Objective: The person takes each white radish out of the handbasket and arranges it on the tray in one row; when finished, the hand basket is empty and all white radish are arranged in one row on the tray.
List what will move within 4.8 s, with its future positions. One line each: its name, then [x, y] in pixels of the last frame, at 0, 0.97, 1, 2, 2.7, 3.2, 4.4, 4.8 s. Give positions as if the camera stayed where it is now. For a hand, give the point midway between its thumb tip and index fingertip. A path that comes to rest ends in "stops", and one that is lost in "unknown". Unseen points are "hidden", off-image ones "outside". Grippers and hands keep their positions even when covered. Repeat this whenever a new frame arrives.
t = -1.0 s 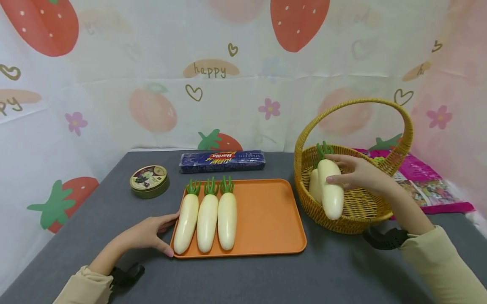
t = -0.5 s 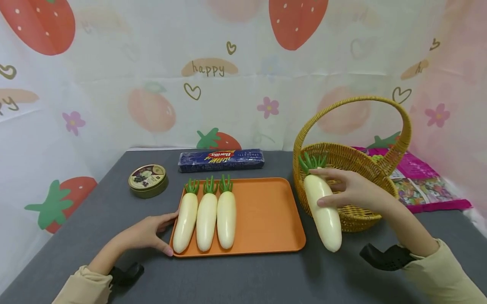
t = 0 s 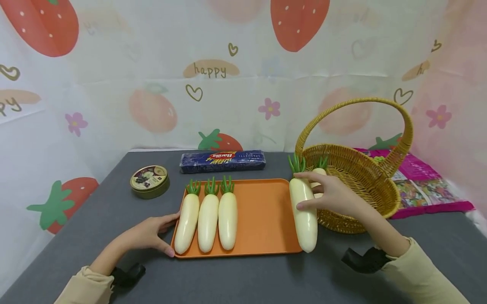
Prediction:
white radish with green leaves: [304, 213] [262, 214] [261, 213] [248, 217] stops
right hand: [289, 187] [251, 192] [250, 192] [239, 194] [242, 191] [261, 183] [306, 149] [304, 161]

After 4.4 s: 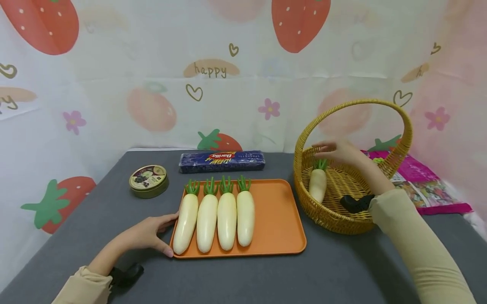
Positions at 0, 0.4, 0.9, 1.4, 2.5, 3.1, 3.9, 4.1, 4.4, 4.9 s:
white radish with green leaves: [317, 185] [317, 185] [318, 186] [319, 186] [330, 179] [331, 198] [332, 238] [318, 237] [294, 226] [278, 219]
right hand: [305, 150] [304, 162] [303, 171] [303, 176] [315, 162] [315, 176] [308, 209] [297, 212] [277, 204] [262, 199]

